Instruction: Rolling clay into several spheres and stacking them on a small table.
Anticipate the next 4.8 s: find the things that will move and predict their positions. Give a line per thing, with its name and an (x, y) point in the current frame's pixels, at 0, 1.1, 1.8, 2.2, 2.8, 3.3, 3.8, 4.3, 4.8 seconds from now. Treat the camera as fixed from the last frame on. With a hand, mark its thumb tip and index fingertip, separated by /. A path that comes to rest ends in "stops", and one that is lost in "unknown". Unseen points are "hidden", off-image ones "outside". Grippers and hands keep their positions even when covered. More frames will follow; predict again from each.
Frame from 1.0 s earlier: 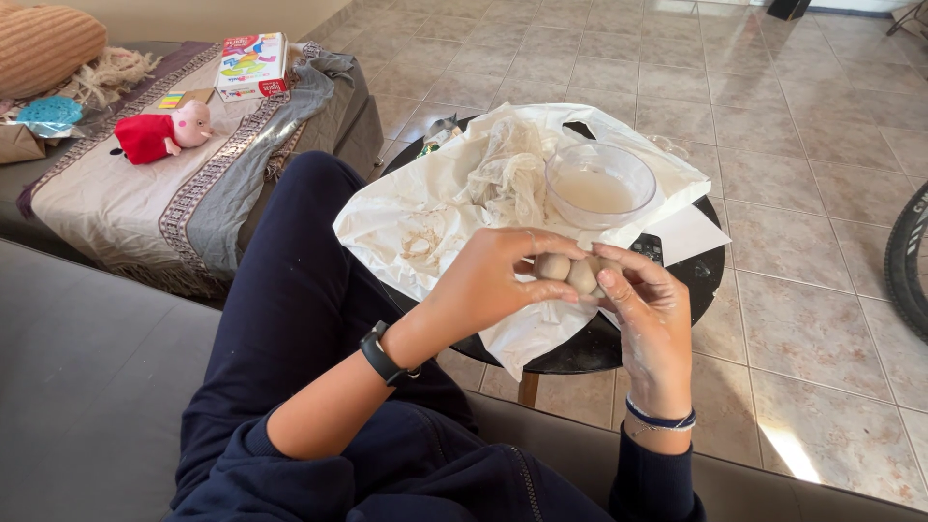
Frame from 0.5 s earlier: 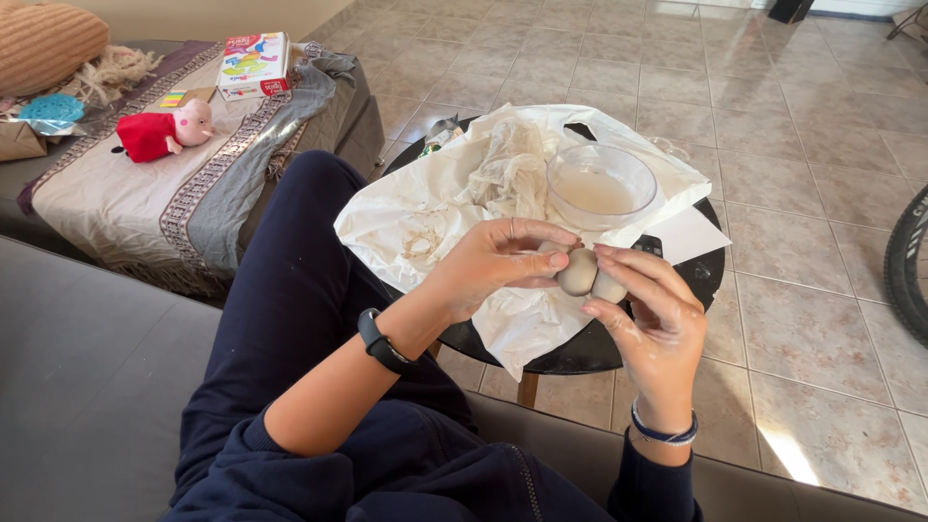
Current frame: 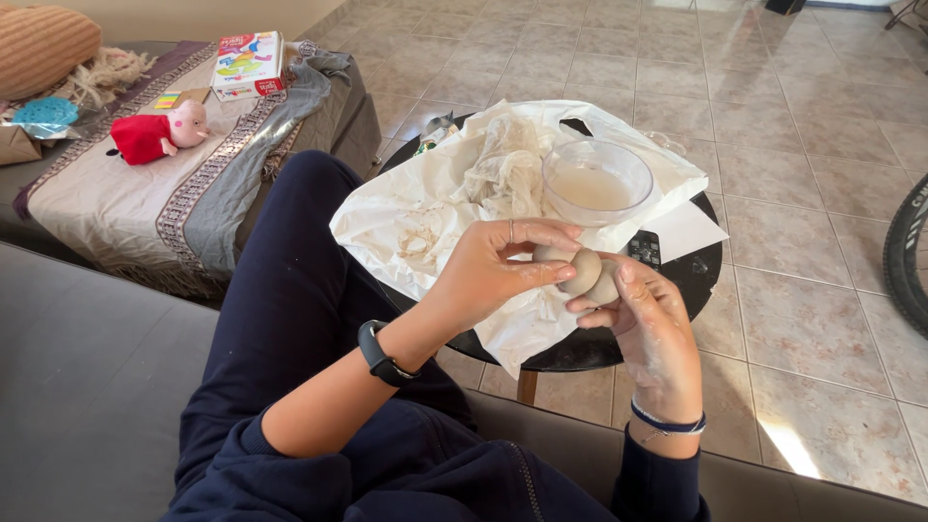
stack of three grey clay balls: (581, 271) (582, 256) (579, 259) (591, 258) (580, 281) (564, 273) (558, 269) (557, 275) (565, 254)
left hand: (562, 274)/(571, 248) (546, 242)/(562, 229) (558, 254)/(562, 224) (561, 263)/(570, 224) (585, 329)/(609, 255) (583, 304)/(585, 252) (571, 297)/(578, 241) (570, 300)/(577, 254) (547, 237)/(553, 202)
right hand: (630, 265)/(585, 255) (597, 276)/(592, 280) (622, 259)/(583, 252) (598, 290)/(615, 245) (587, 306)/(603, 269) (623, 275)/(602, 233) (585, 289)/(583, 249) (578, 308)/(586, 261) (599, 261)/(593, 230)

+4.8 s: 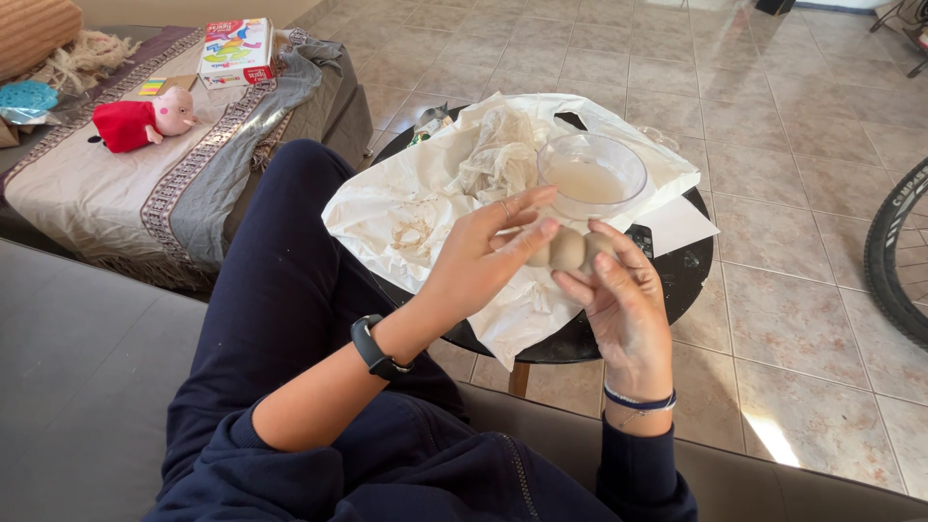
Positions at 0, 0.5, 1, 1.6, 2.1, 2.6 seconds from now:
left hand: (550, 231)/(556, 196) (563, 264)/(571, 238) (554, 245)/(567, 230) (550, 237)/(569, 229) (557, 251)/(565, 217) (560, 251)/(565, 223)
right hand: (600, 257)/(595, 225) (619, 259)/(612, 229) (586, 284)/(604, 250) (598, 281)/(635, 217) (613, 265)/(608, 231) (588, 282)/(599, 249)

